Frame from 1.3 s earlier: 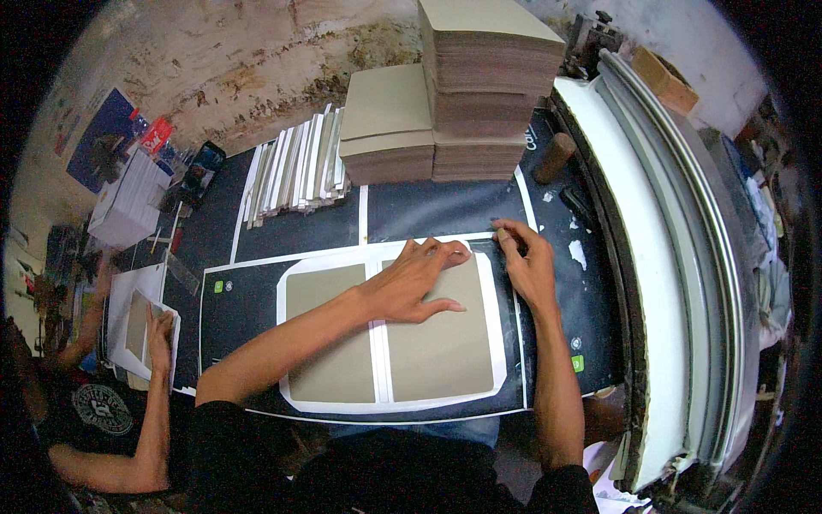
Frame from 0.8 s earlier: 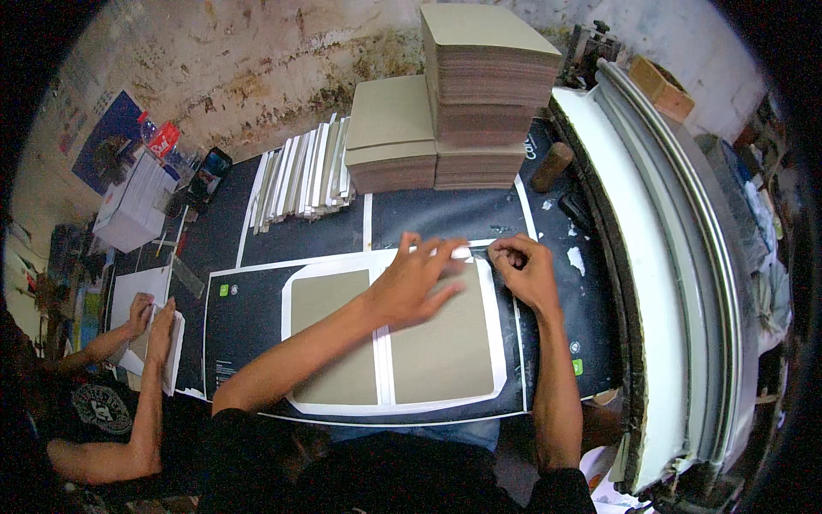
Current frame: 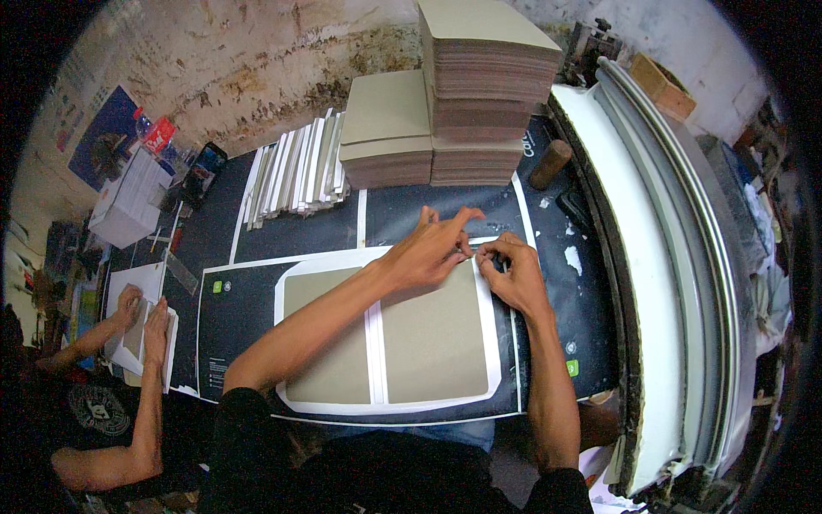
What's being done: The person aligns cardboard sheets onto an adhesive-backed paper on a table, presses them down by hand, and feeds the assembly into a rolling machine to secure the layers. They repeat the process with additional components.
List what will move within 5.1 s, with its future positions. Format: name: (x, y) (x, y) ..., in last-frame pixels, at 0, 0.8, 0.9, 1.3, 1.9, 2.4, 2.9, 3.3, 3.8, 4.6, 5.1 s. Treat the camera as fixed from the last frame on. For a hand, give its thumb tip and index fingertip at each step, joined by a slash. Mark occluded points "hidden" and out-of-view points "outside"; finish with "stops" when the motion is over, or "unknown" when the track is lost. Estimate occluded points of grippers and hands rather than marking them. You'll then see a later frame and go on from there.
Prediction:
white paper cover with two grey cardboard panels: (376, 334) (373, 331) (374, 332) (374, 332) (373, 333) (376, 330) (378, 333) (381, 325) (392, 325) (386, 326) (384, 324)
left hand: (462, 262)/(483, 218) (462, 270)/(477, 215) (465, 266)/(488, 216) (466, 260)/(497, 216) (460, 274)/(487, 230) (441, 307)/(447, 251) (360, 379)/(331, 312) (320, 311)/(294, 287) (327, 297)/(299, 265) (310, 285)/(292, 259) (300, 279)/(279, 243)
right hand: (483, 259)/(482, 254) (493, 253)/(494, 245) (490, 259)/(492, 251) (483, 266)/(488, 258) (494, 251)/(489, 244) (492, 266)/(505, 204) (443, 295)/(463, 222) (417, 320)/(397, 290) (405, 322)/(391, 295) (310, 272)/(308, 260) (309, 272)/(306, 260)

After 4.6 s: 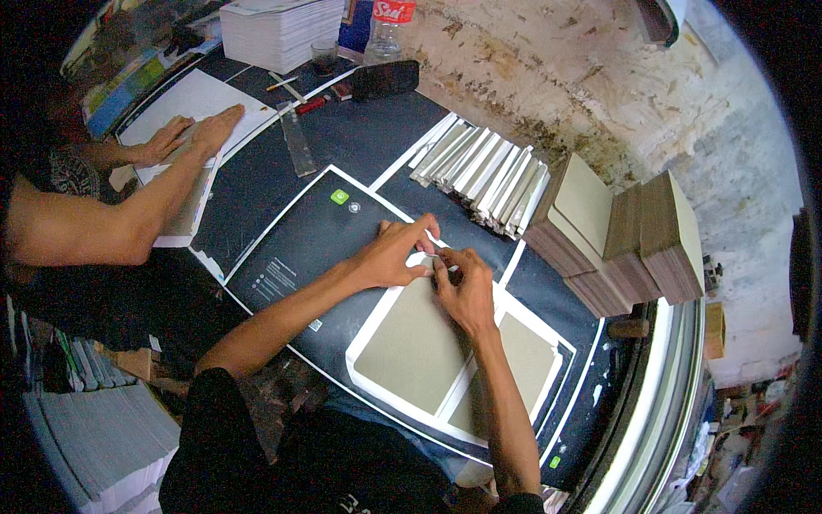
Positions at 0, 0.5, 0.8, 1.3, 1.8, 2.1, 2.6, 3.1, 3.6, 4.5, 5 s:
left hand: (428, 272)/(434, 239) (421, 258)/(435, 217) (419, 259)/(433, 208) (422, 255)/(433, 202) (420, 252)/(432, 202) (419, 250)/(430, 203) (418, 248)/(430, 201) (413, 259)/(421, 204) (418, 255)/(421, 201) (416, 256)/(412, 198) (424, 295)/(444, 227)
right hand: (441, 264)/(443, 251) (440, 263)/(441, 249) (440, 269)/(437, 252) (437, 269)/(435, 253) (434, 270)/(433, 254) (434, 271)/(432, 256) (435, 272)/(433, 256) (436, 289)/(433, 286) (432, 267)/(431, 255) (434, 290)/(433, 280) (450, 292)/(463, 248)

